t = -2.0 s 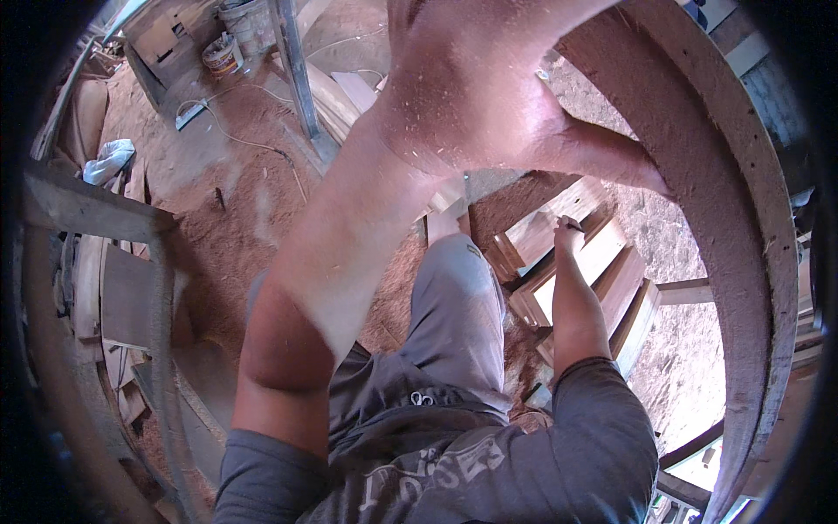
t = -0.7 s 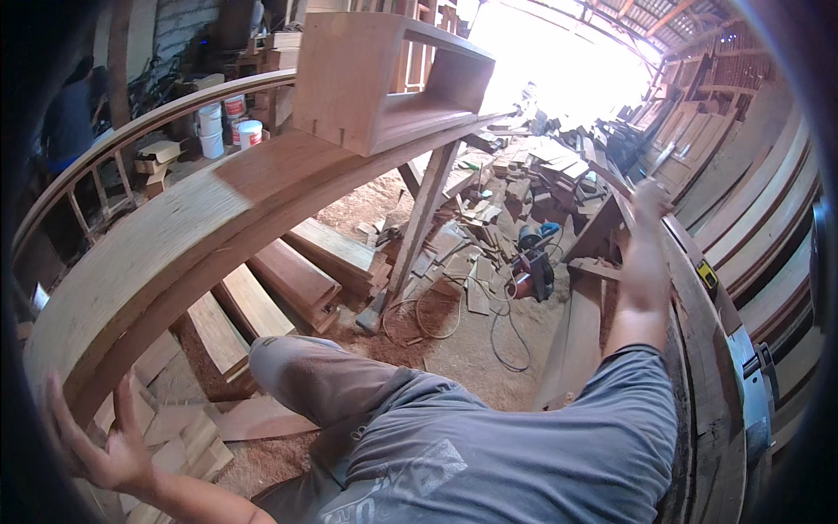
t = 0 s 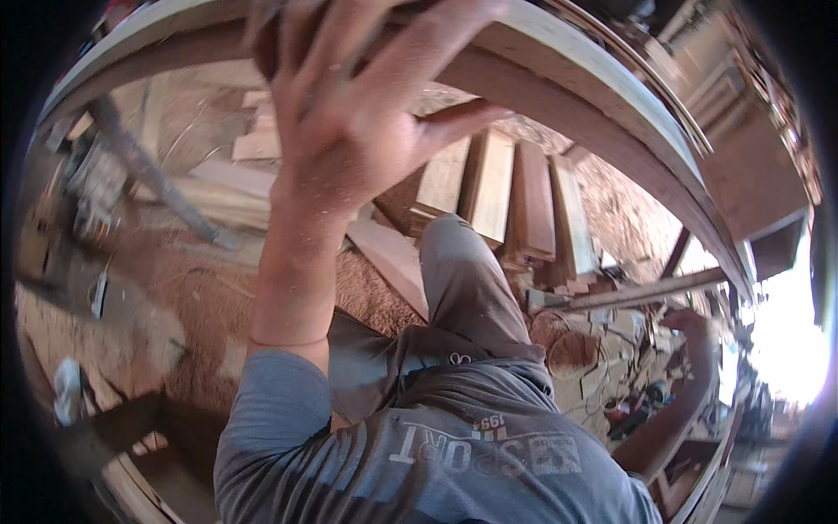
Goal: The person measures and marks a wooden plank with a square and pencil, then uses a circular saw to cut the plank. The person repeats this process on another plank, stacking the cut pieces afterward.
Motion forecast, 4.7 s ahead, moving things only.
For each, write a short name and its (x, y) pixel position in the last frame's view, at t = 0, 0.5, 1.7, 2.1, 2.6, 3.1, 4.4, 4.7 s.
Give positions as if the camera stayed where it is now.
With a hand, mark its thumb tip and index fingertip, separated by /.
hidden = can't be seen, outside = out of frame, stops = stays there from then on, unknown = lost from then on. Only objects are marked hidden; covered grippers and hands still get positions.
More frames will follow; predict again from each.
long thin pinkish plank: (390, 259) (390, 259) (390, 259) (390, 259) (390, 259) (390, 259) (342, 222) (306, 199)
left hand: (461, 75)/(467, 0) (452, 93)/(485, 11) (267, 230)/(251, 229) (262, 237)/(253, 235) (217, 288)/(205, 292) (238, 268)/(223, 274) (247, 274)/(232, 275) (244, 276)/(233, 278)
right hand: (670, 317)/(666, 317) (443, 247)/(441, 237) (411, 176)/(414, 174) (385, 211)/(388, 203) (331, 201)/(334, 217) (320, 210)/(331, 203) (368, 227)/(368, 204) (308, 187)/(298, 173)

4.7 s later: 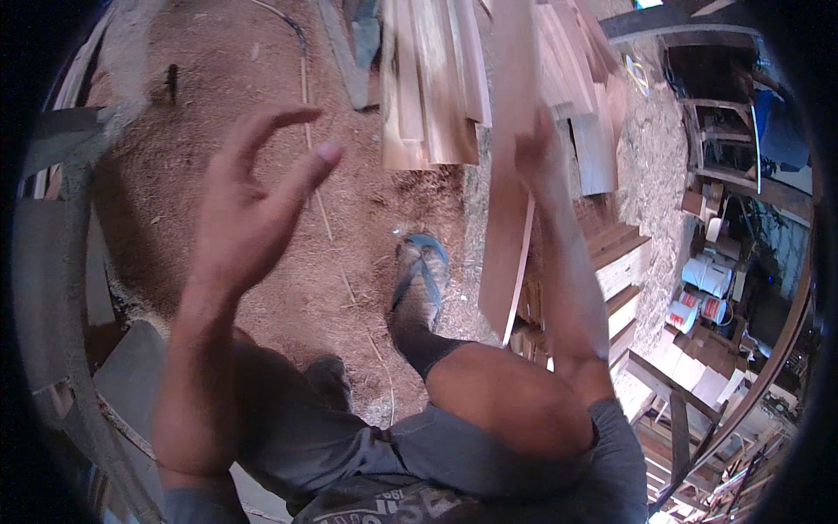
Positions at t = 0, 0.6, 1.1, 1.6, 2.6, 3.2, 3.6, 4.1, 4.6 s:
long thin pinkish plank: (512, 151) (494, 90) stops
small bunch of short pale boards: (557, 59) (557, 59) (557, 59) (560, 92) (436, 142) (419, 210) (375, 240) (356, 253) (382, 116)
short wide brown board: hidden (521, 105) (521, 105) (521, 105) (520, 83) (450, 131) (375, 136) (360, 140) (358, 144)
bunch of short reddish boards: (592, 105) (592, 105) (592, 105) (592, 105) (592, 105) (592, 105) (592, 105) (594, 86) (601, 75)
left hand: (336, 150)/(315, 117) outside outside (480, 4)/outside (436, 152)/(409, 137) (411, 150)/(389, 147) (393, 140)/(362, 134) (370, 138)/(339, 138) (364, 148)/(334, 149)
right hand: (515, 130)/(526, 103) (564, 95)/(593, 100) (550, 80)/(585, 78) (548, 82)/(570, 81) (518, 116)/(513, 124) (508, 178)/(510, 169) (557, 139)/(592, 137) (587, 136)/(605, 143) (582, 117)/(612, 125)

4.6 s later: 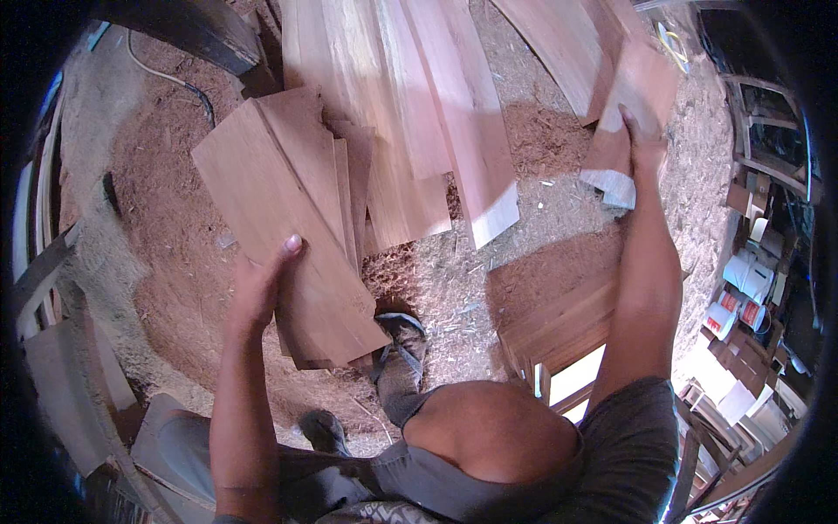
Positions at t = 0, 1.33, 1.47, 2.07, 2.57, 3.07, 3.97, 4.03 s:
small bunch of short pale boards: (321, 177) (317, 183) (317, 180) (345, 185) (301, 339) (245, 332) hidden hidden
short wide brown board: (291, 229) (285, 234) (286, 234) (295, 238) (301, 245) (198, 262) hidden hidden
bunch of short reddish boards: (628, 111) (589, 60) (587, 60) (585, 70) (571, 134) (313, 278) (182, 282) (178, 281)
left hand: (294, 239)/(278, 226) (293, 248)/(276, 235) (292, 247)/(276, 234) (302, 239)/(292, 223) (316, 234)/(309, 201) (196, 251)/(188, 232) (148, 271)/(145, 248) (144, 268)/(132, 248)
right hand: (609, 113)/(647, 119) (590, 72)/(629, 36) (590, 66)/(630, 34) (576, 71)/(608, 49) (596, 112)/(600, 103) (410, 253)/(413, 198) (207, 283)/(220, 241) (244, 262)/(237, 235)

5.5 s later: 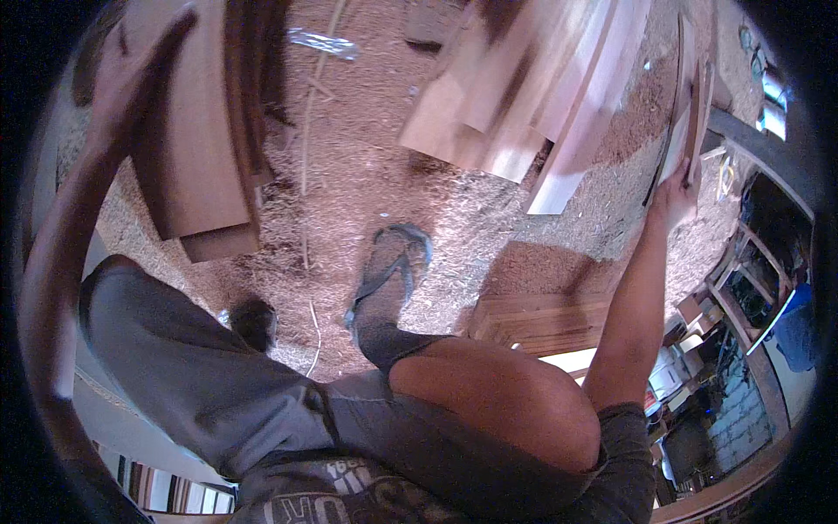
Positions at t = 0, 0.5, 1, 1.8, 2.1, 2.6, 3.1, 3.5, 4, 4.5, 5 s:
bunch of short reddish boards: (190, 111) (221, 71) (190, 90) hidden hidden hidden hidden hidden hidden hidden hidden
short reddish board: (681, 111) (605, 162) (172, 74) (172, 74) (172, 74) (172, 74) (172, 74) hidden hidden hidden hidden
long thick wooden plank: hidden hidden hidden hidden (444, 200) (444, 200) (444, 200) (444, 200) outside outside outside
left hand: (182, 23)/(136, 8) outside (160, 31)/(175, 26) (247, 122)/(247, 56) (237, 140)/(233, 68) (217, 319)/(207, 244) outside outside outside outside outside
right hand: (683, 158)/(694, 165) (654, 289)/(646, 256) (318, 156)/(355, 125) outside/(403, 494) (363, 507)/(401, 494) outside/(312, 513) unknown

